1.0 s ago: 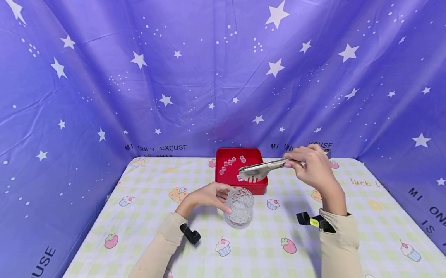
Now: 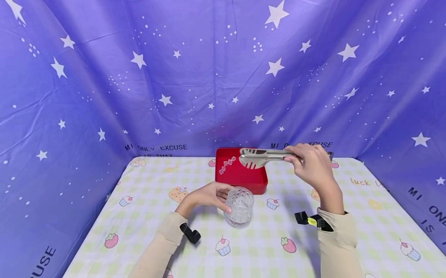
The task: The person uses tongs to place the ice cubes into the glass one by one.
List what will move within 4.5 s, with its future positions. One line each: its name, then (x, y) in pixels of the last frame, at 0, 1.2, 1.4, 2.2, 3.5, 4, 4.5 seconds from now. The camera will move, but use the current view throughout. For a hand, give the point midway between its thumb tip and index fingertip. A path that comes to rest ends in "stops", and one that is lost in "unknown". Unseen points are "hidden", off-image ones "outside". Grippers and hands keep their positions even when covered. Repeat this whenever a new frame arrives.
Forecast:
metal tongs: (272, 155) (255, 159) (253, 160) (252, 155) stops
right hand: (291, 154) (265, 160) stops

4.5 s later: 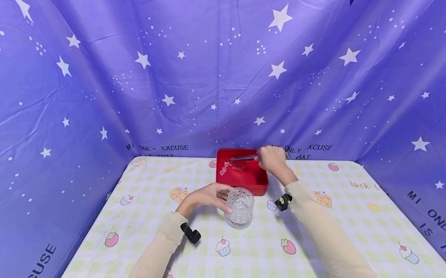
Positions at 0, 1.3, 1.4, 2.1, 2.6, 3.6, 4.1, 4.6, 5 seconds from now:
metal tongs: (252, 158) (267, 157) (269, 159) (272, 167) (273, 173) (272, 175) (270, 171) (267, 158) (261, 157)
small clear ice cube: (231, 163) (235, 156) (236, 157) (239, 171) (240, 179) hidden hidden hidden hidden
right hand: (266, 159) (281, 157) (284, 158) (289, 166) (291, 170) (289, 173) (287, 170) (282, 160) (274, 157)

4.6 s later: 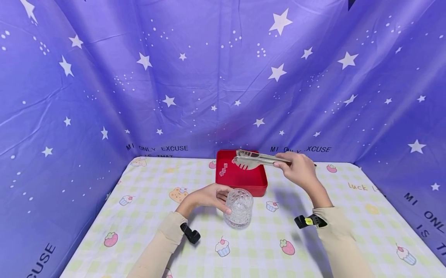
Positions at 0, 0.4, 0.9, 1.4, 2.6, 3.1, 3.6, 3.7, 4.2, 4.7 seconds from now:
metal tongs: (266, 159) (260, 158) (256, 158) (249, 165) (245, 169) (245, 170) (250, 166) (252, 165) (258, 164) (255, 173)
small clear ice cube: (222, 173) (222, 173) (222, 173) (222, 173) (222, 173) (221, 174) (224, 169) (225, 168) (229, 179) (229, 179)
right hand: (281, 161) (273, 158) (266, 158) (257, 165) (253, 168) (253, 171) (260, 168) (263, 167) (270, 166) (264, 173)

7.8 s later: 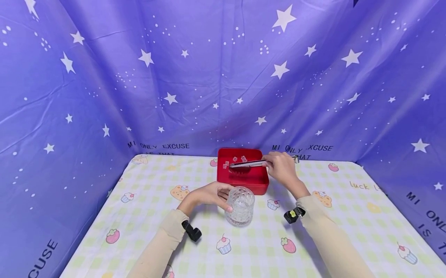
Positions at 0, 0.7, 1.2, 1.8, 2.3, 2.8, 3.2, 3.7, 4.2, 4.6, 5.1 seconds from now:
metal tongs: (256, 164) (260, 163) (262, 167) (264, 172) (266, 174) (266, 175) (265, 175) (266, 176) (265, 175) (264, 169) (263, 156)
small clear ice cube: (231, 169) (232, 166) (233, 172) (237, 180) (239, 184) (240, 186) (240, 186) (240, 186) hidden hidden hidden
right hand: (269, 161) (274, 161) (277, 166) (280, 170) (282, 171) (282, 172) (281, 172) (281, 172) (280, 172) (280, 166) (279, 156)

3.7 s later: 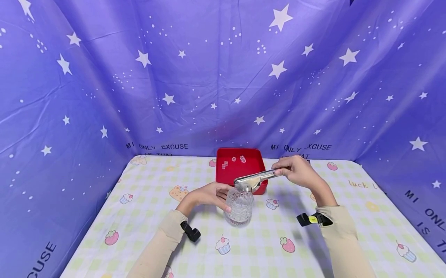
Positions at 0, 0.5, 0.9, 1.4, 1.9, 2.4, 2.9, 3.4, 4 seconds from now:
metal tongs: (264, 175) (264, 174) (262, 169) (261, 156) (258, 154) (256, 154) (254, 156) (251, 154) (249, 154)
right hand: (279, 172) (278, 171) (278, 166) (278, 156) (274, 152) (270, 153) (267, 154) (264, 153) (262, 156)

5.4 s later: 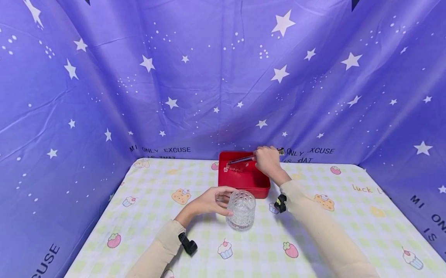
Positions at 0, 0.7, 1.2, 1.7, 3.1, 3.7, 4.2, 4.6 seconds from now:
metal tongs: (249, 158) (254, 156) (260, 157) (267, 160) (268, 179) (268, 181) (268, 172) (267, 164)
small clear ice cube: (229, 165) (228, 158) (230, 155) (234, 157) (239, 190) hidden hidden hidden
right hand: (263, 159) (267, 153) (275, 154) (284, 158) (282, 176) (283, 179) (282, 173) (281, 167)

